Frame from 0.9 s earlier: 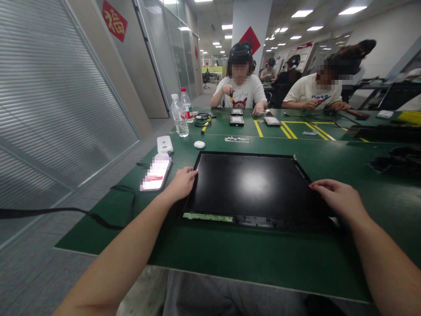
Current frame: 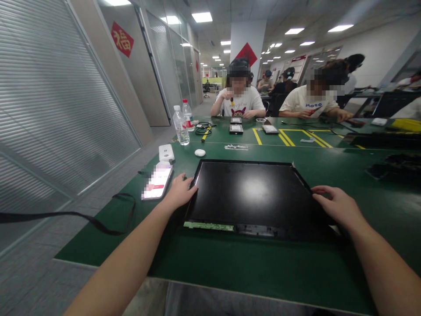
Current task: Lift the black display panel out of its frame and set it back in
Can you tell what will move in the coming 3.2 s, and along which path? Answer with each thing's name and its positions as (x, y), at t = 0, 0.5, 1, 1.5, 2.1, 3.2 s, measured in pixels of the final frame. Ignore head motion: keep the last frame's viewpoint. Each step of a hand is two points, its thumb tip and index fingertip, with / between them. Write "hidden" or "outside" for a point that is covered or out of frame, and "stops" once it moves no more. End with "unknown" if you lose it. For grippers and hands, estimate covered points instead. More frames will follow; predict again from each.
left hand: (196, 186)/(194, 182) (192, 183)/(199, 179) (195, 179)/(195, 171) (200, 179)/(195, 169) (195, 181)/(200, 174) (203, 175)/(200, 170)
right hand: (313, 194)/(311, 193) (307, 196)/(306, 194) stops

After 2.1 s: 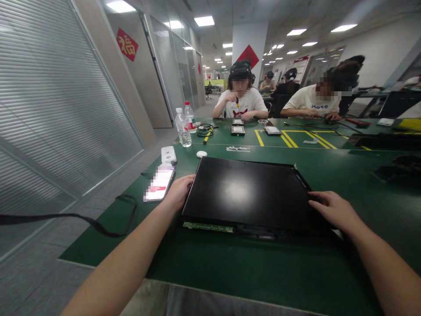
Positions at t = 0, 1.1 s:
left hand: (196, 182)/(201, 176) (204, 177)/(201, 172)

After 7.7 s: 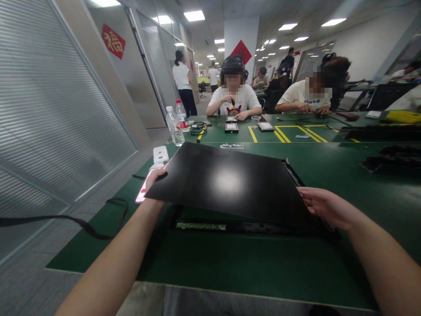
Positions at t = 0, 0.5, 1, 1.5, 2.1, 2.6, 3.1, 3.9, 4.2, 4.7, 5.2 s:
black display panel: (230, 178) (235, 179) (241, 181) (242, 183) (244, 183) (245, 183) (244, 185) stops
left hand: (168, 171)/(170, 162) (177, 172)/(181, 161) (185, 178)/(186, 168) (187, 181)/(186, 172) (190, 180)/(190, 171) (192, 181)/(193, 172) (194, 185)/(195, 174) stops
right hand: (297, 194)/(290, 191) (308, 187)/(305, 180) (311, 187)/(310, 182) (311, 187)/(310, 183) (310, 188)/(309, 185) (310, 189)/(308, 187) (306, 188)/(302, 186) (308, 197)/(303, 190) (308, 196)/(303, 192) (314, 201)/(303, 193) (314, 201)/(303, 193)

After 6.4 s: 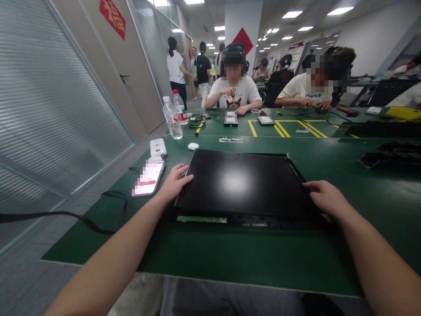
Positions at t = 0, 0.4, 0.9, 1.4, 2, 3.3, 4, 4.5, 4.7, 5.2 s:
left hand: (193, 176)/(193, 169) (194, 180)/(192, 174) (194, 182)/(193, 175) (195, 182)/(192, 175) (199, 187)/(197, 174) (191, 214)/(210, 189) (188, 179)/(187, 172) (189, 179)/(192, 175) (190, 173)/(191, 166) (189, 172)/(188, 166)
right hand: (312, 195)/(300, 187) (312, 194)/(301, 187) (313, 194)/(301, 187) (312, 193)/(301, 186) (312, 193)/(302, 187) (310, 192)/(300, 187) (308, 189)/(298, 187) (306, 188)/(297, 187) stops

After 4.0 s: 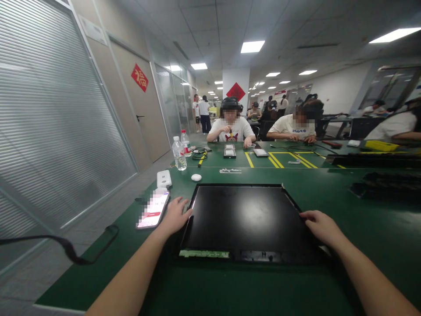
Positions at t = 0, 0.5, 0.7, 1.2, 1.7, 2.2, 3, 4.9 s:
black display panel: (243, 218) (242, 217) (241, 213) (240, 213) (241, 214) (241, 214) (242, 210) (336, 193)
left hand: (191, 211)/(190, 203) (192, 211)/(194, 207) (193, 204)/(195, 197) (192, 204)/(191, 197) (197, 207)/(192, 197) (195, 205)/(195, 195) (192, 202)/(195, 189) (195, 213)/(198, 205)
right hand: (308, 221)/(298, 219) (305, 220)/(297, 218) (305, 219)/(297, 217) (304, 219)/(297, 217) (305, 220)/(297, 217) (304, 220)/(298, 218) (301, 214)/(298, 214) (355, 212)/(372, 219)

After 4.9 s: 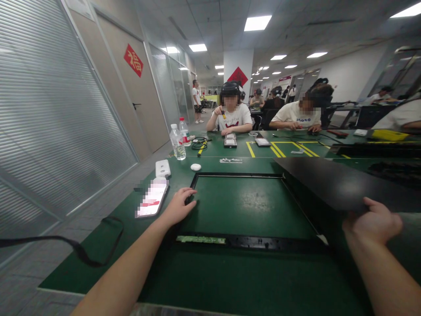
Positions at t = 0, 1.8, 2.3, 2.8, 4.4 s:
black display panel: (342, 183) (335, 186) (336, 186) (336, 186) (289, 188)
left hand: (195, 201)/(197, 195) (190, 199)/(193, 193) (186, 201)/(193, 194) (189, 201)/(193, 195) (188, 186)/(190, 184)
right hand: (359, 202)/(376, 209) (342, 204)/(353, 203) unknown

